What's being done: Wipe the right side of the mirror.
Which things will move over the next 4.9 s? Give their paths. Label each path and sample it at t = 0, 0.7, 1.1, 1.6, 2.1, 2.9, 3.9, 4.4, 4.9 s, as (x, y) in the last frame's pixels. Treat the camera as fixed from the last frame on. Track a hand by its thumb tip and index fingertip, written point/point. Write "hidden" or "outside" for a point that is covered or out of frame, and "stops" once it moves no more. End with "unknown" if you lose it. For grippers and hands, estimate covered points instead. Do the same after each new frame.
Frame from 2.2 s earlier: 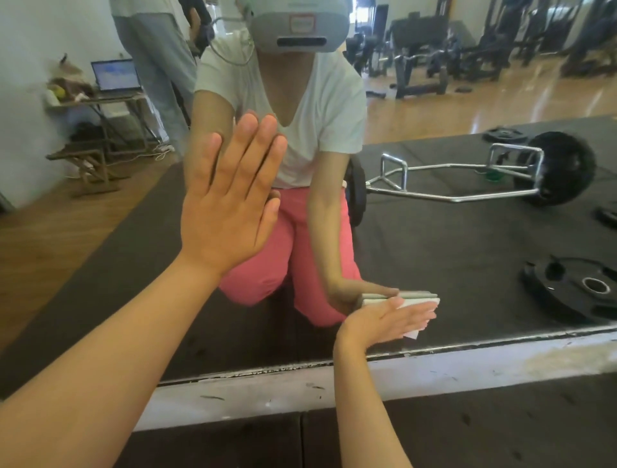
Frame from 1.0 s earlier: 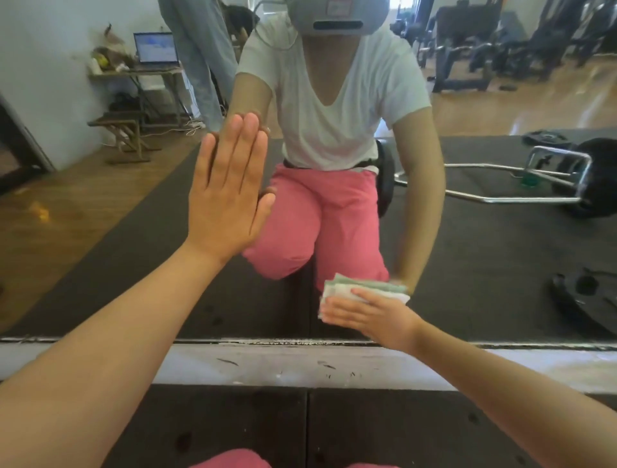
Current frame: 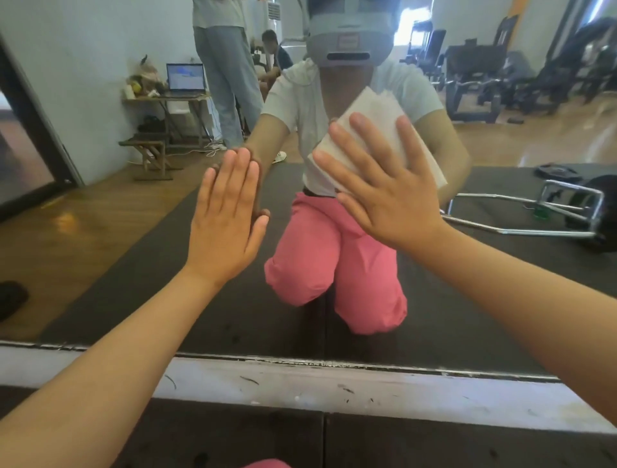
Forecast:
folded white wipe: (379, 154) (333, 302) (323, 180) (274, 191) (267, 267) (271, 344) (430, 354) (502, 365) (534, 357)
left hand: (261, 206)/(244, 152) (263, 202)/(244, 154) (249, 212)/(231, 159) (201, 231)/(162, 184) (202, 291)/(182, 252) (235, 295)/(198, 261) (412, 265)/(447, 234) (411, 267)/(445, 236) (411, 268)/(442, 237)
right hand: (338, 183)/(320, 142) (329, 316)/(293, 309) (299, 204)/(265, 177) (249, 212)/(220, 180) (257, 288)/(222, 272) (275, 365)/(239, 357) (423, 364)/(395, 351) (499, 359)/(524, 351) (539, 343)/(565, 356)

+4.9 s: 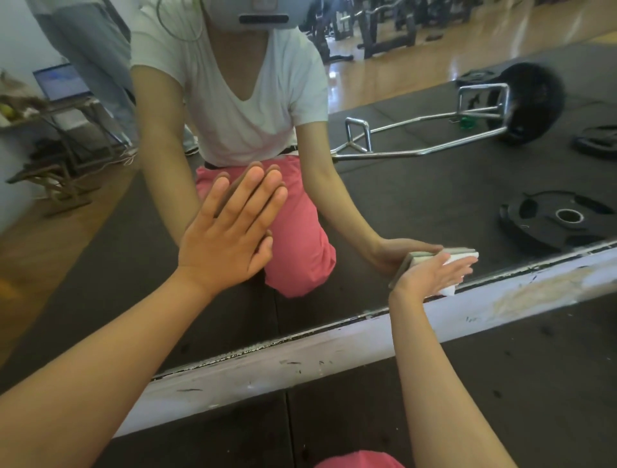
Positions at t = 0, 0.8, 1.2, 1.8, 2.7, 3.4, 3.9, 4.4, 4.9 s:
folded white wipe: (443, 270) (472, 50) outside outside (524, 137) (478, 260) (491, 242) (605, 32) outside
left hand: (268, 225)/(277, 178) (267, 96)/(264, 2) outside outside (400, 135)/(439, 47) (404, 132)/(443, 46) (404, 132)/(436, 47) (407, 128)/(438, 46) unknown
right hand: (442, 256)/(471, 259) (430, 32)/outside outside outside (498, 130)/(541, 101) (488, 251)/(511, 256) (503, 228)/(524, 237) outside outside

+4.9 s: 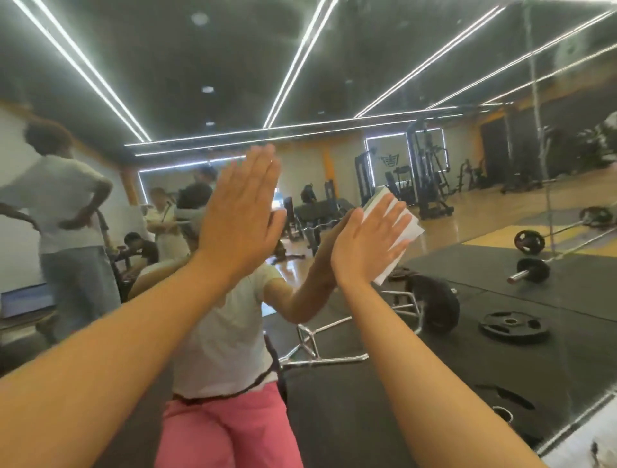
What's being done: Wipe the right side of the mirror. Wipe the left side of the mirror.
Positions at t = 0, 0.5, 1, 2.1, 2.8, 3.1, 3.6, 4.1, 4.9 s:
folded white wipe: (386, 234) (372, 174) (370, 173) outside outside outside outside outside outside
left hand: (281, 204)/(270, 153) (266, 151)/(248, 98) (266, 150)/(247, 98) outside outside outside outside outside outside
right hand: (362, 210)/(395, 196) (359, 163)/(386, 140) (347, 172)/(377, 141) outside outside outside outside outside outside

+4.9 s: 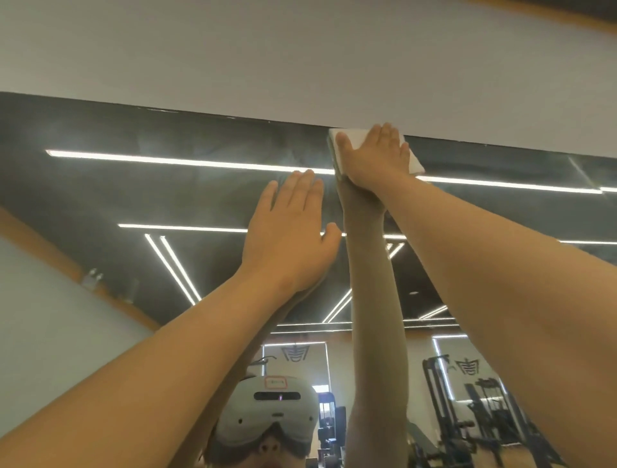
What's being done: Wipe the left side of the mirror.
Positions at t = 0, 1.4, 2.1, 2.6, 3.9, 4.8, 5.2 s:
folded white wipe: (376, 153) (483, 160) (533, 167) (543, 170) outside (558, 207) (616, 283)
left hand: (331, 211)/(318, 164) (403, 215)/(382, 182) (405, 219)/(380, 179) (406, 218)/(380, 180) (424, 232)/(399, 196) (426, 230)/(404, 191) (414, 228)/(404, 190)
right hand: (343, 136)/(382, 124) (453, 147)/(480, 134) (511, 158)/(531, 146) (513, 160)/(538, 149) outside (526, 200)/(540, 174) (592, 289)/(572, 238)

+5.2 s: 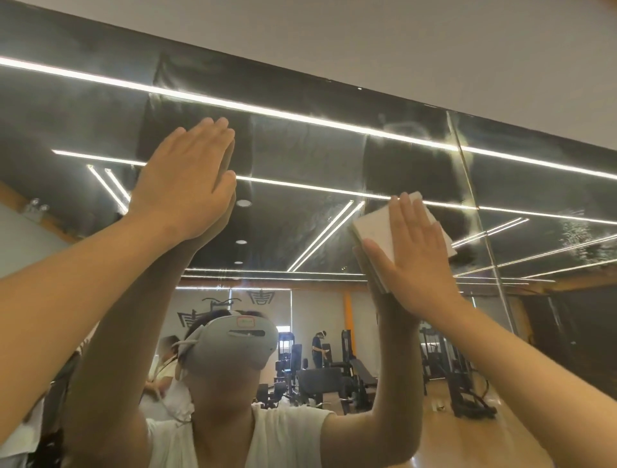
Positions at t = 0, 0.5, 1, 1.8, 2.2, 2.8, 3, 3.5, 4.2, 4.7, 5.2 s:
folded white wipe: (404, 237) (378, 199) (357, 131) (327, 257) (314, 183) (296, 125) (258, 134) (302, 116) (427, 163) (313, 200) (254, 214)
left hand: (226, 167)/(226, 124) (226, 166)/(225, 122) (227, 166)/(226, 121) (227, 164)/(225, 122) (228, 163)/(225, 119) (209, 152)/(201, 112) (198, 143)/(187, 103) (205, 155)/(197, 116) (205, 158)/(197, 124) (170, 211)/(166, 172) (152, 253)/(152, 204)
right hand: (368, 240)/(394, 194) (338, 192)/(371, 160) (320, 116)/(354, 96) (282, 273)/(314, 217) (271, 179)/(306, 140) (262, 108)/(285, 83) (216, 132)/(233, 95) (269, 114)/(279, 80) (404, 152)/(423, 133) (272, 198)/(293, 160) (204, 225)/(229, 177)

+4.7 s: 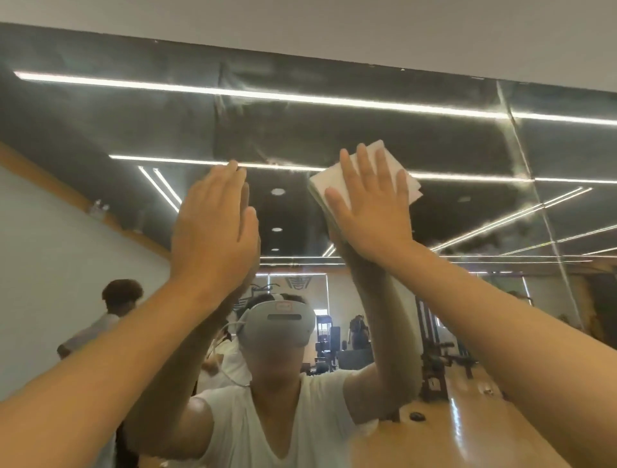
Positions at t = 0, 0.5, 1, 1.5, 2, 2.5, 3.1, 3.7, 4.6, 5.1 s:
folded white wipe: (366, 185) (314, 201) (311, 282) (320, 271) (396, 274) (539, 256) (562, 303) (526, 175) (525, 183) (589, 390)
left hand: (248, 203)/(239, 169) (237, 239)/(230, 198) (246, 296)/(236, 245) (244, 293)/(237, 246) (300, 325)/(286, 270) (309, 331)/(289, 272) (312, 330)/(292, 270) (343, 218)/(322, 194) (336, 221)/(321, 191) (322, 409)/(300, 347)
right hand: (329, 186)/(345, 149) (274, 213)/(290, 170) (283, 294)/(288, 250) (273, 259)/(318, 222) (363, 279)/(371, 233) (509, 253)/(517, 218) (532, 302)/(546, 263) (503, 170)/(506, 143) (500, 181)/(505, 147) (551, 389)/(561, 339)

